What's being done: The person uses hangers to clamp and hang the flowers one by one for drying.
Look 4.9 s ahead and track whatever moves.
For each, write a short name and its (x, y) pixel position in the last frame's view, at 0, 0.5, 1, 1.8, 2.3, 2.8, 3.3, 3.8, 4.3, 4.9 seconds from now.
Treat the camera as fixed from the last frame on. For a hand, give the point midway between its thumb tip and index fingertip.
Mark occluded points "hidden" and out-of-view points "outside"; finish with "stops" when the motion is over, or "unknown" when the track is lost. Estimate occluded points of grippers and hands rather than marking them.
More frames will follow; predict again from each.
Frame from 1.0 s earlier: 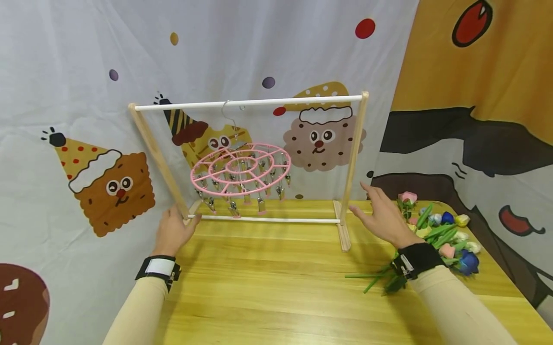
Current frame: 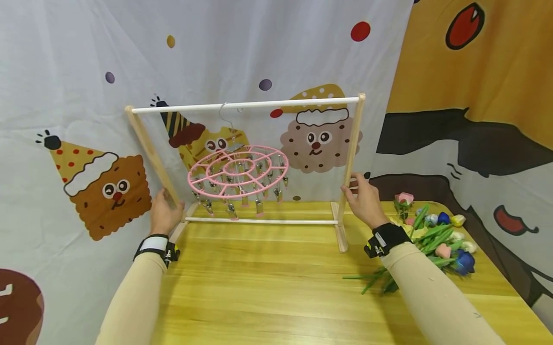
wooden rack with white rails: (245, 105) (255, 104) (269, 106) (293, 107) (301, 107) (302, 108) (308, 110) stops
pink round clip hanger: (239, 170) (245, 171) (265, 173) (282, 176) (286, 178) (284, 178) (290, 182) (290, 185) stops
left hand: (174, 195) (177, 198) (183, 199) (200, 199) (202, 203) (204, 203) (204, 207) (207, 208) (203, 212) (203, 213)
right hand: (348, 181) (359, 182) (374, 184) (394, 189) (399, 192) (402, 194) (409, 199) (412, 200) stops

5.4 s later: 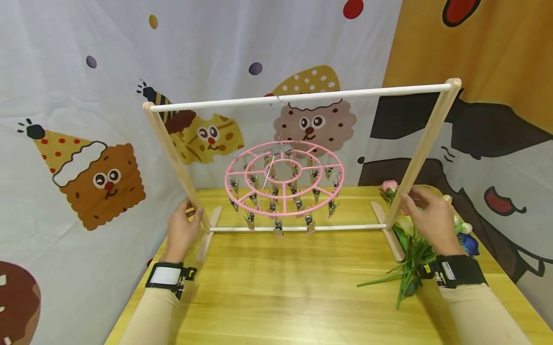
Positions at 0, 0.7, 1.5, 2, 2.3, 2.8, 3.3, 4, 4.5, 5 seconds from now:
light blue tulip: hidden (414, 236) (413, 235) (412, 225) (409, 224) (396, 222) (389, 209) (373, 209) (374, 210) (362, 215)
left hand: (200, 205) (201, 216) (228, 223) (248, 230) (263, 239) (278, 247) (292, 242) (295, 224) stops
right hand: (409, 192) (421, 226) (418, 230) (416, 223) (406, 225) (396, 222) (394, 210) (380, 201) (382, 202) (374, 209)

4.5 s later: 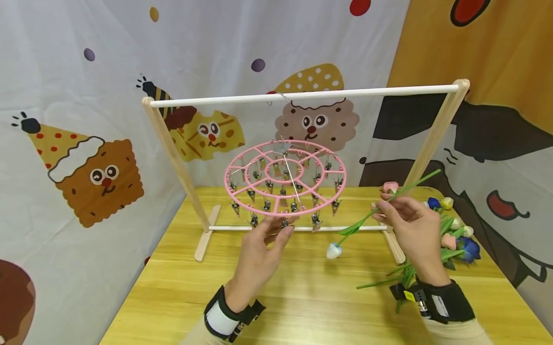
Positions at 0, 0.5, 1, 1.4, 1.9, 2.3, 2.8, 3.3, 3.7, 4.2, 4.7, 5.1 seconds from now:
light blue tulip: (377, 212) (365, 217) (354, 226) (347, 229) (337, 233) (326, 235) (319, 233) (318, 232) (317, 233) (314, 238) (311, 238) (306, 240)
left hand: (296, 224) (296, 228) (299, 231) (304, 228) (307, 224) (306, 220) (304, 218) (305, 219) (307, 221) (307, 226) (305, 226) (299, 225)
right hand: (385, 204) (377, 212) (365, 219) (356, 224) (344, 229) (336, 232) (330, 232) (329, 232) (328, 234) (324, 238) (325, 240) (326, 243)

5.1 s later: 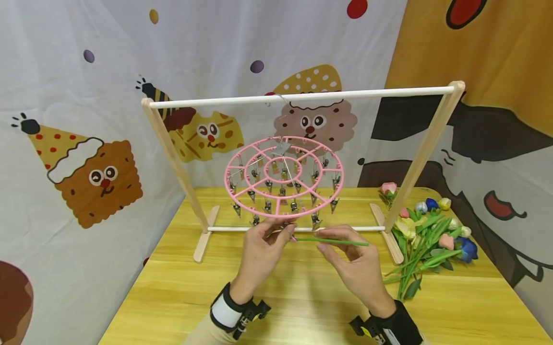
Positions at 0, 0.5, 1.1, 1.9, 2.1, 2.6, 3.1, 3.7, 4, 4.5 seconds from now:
light blue tulip: (304, 240) (296, 238) (282, 233) (260, 233) (253, 233) (243, 228) (240, 224) (229, 211) stops
left hand: (298, 225) (290, 223) (277, 219) (261, 214) (257, 214) (245, 216) (237, 214) (230, 227) (240, 241) (265, 255)
right hand: (324, 243) (330, 244) (347, 243) (379, 242) (387, 241) (405, 244) (416, 258) (417, 266) (415, 272) (408, 265)

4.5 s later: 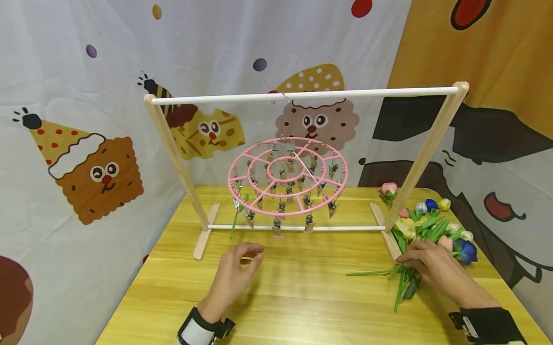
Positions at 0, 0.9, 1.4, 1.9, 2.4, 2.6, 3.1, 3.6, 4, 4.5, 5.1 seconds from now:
white tulip: (423, 246) (412, 235) (404, 231) (392, 226) (384, 223) (376, 223) (361, 225) (350, 228) (341, 228) (333, 228) (329, 228)
left hand: (266, 254) (293, 258) (307, 253) (316, 248) (321, 236) (322, 232) (319, 222) (315, 220) (313, 222) (308, 221) (303, 223)
right hand: (407, 265) (404, 242) (396, 234) (388, 229) (383, 218) (380, 217) (372, 219) (366, 220) (359, 219) (351, 221) (346, 223)

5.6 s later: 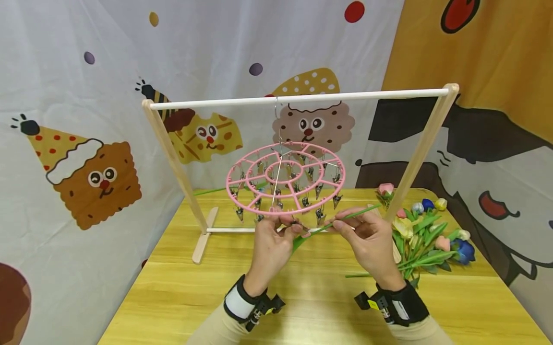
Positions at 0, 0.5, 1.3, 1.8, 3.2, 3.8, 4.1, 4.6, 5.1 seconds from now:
white tulip: (324, 228) (322, 229) (317, 230) (311, 231) (282, 228) (273, 230) (255, 229) stops
left hand: (302, 226) (306, 226) (307, 223) (302, 222) (276, 222) (256, 227) (247, 236) (258, 253) (289, 266)
right hand: (340, 222) (337, 223) (333, 227) (331, 230) (353, 241) (388, 252) (406, 270) (398, 276) (400, 258)

